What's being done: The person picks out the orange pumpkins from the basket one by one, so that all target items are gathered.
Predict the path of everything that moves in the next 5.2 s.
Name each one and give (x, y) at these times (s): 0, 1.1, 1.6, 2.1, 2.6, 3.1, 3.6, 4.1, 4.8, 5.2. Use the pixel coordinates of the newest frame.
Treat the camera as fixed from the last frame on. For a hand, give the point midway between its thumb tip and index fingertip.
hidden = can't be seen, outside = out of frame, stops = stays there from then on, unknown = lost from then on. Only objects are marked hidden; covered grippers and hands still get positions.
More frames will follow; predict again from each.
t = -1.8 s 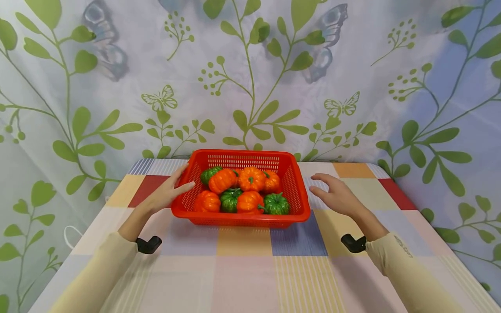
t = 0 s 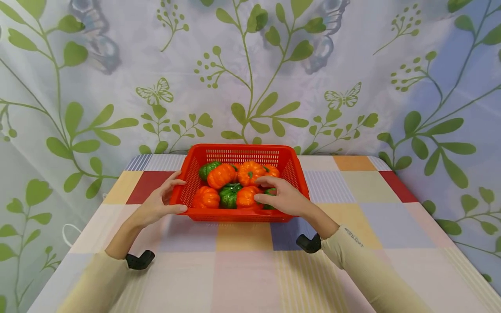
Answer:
orange pumpkin: (249, 197) (249, 197) (248, 199) (247, 199) (249, 199) (250, 198) (251, 197) (253, 195) (264, 194) (268, 193)
right hand: (257, 191) (250, 194) (250, 196) (249, 197) (248, 197) (249, 195) (252, 192) (256, 186) (266, 188) (270, 185)

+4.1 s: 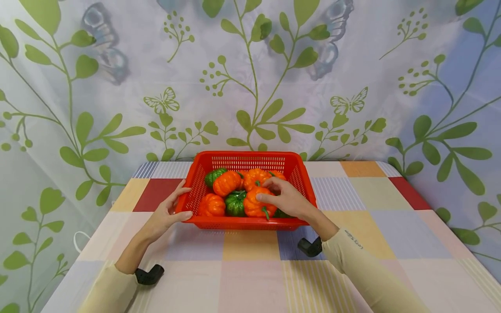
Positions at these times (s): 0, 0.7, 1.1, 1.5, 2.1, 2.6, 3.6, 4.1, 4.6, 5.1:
orange pumpkin: (259, 203) (269, 201) (274, 200) (274, 199) (289, 191) (306, 195) (339, 186) stops
right hand: (262, 193) (272, 195) (276, 192) (278, 196) (296, 190) (311, 191) (346, 183) (345, 181) (347, 180) (349, 185)

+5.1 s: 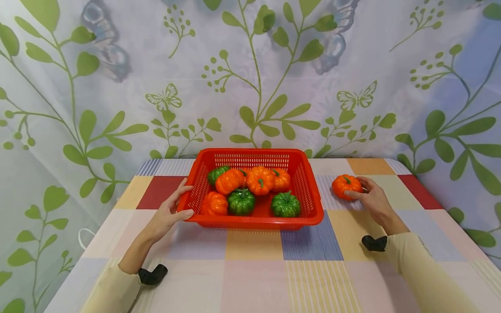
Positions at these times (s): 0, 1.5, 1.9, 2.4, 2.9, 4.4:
right hand: (356, 183) (364, 184) (364, 183) (345, 183) (328, 189) (270, 176)

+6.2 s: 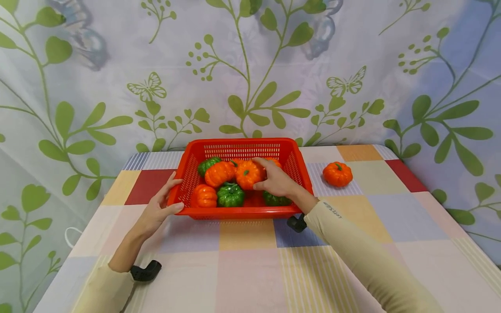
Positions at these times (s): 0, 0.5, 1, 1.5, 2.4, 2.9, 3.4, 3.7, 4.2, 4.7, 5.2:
orange pumpkin: (250, 175) (250, 176) (250, 175) (252, 175) (266, 173) (280, 179) (302, 182) (320, 182) (354, 178) (377, 176) (379, 175)
right hand: (256, 173) (255, 174) (254, 171) (254, 173) (271, 172) (286, 178) (309, 180) (328, 180) (364, 176) (388, 174) (389, 170)

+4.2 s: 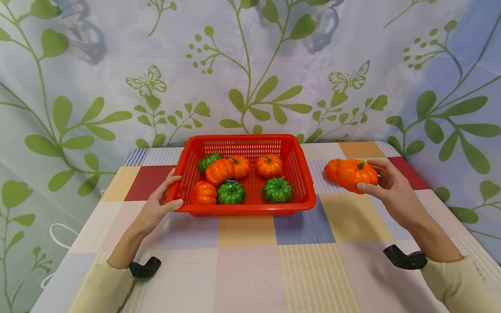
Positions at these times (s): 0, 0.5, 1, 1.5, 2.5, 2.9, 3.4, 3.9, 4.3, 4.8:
orange pumpkin: (357, 176) (381, 174) (383, 173) (374, 173) (374, 173) (373, 172) stops
right hand: (367, 174) (391, 171) (392, 168) (384, 168) (384, 170) (384, 171) (385, 169) (389, 172) (386, 174) (361, 170)

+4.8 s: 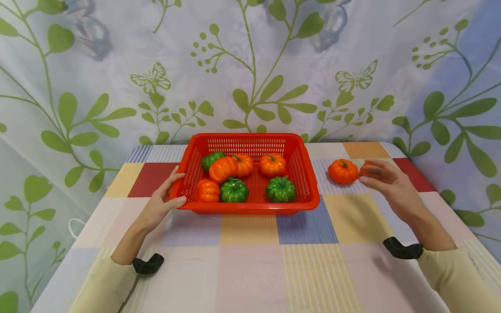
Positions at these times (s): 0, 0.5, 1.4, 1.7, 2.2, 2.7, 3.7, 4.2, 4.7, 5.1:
right hand: (367, 171) (349, 174) (310, 180) (291, 184) (254, 175) (235, 161) (222, 163) (223, 166) (225, 165) (229, 163)

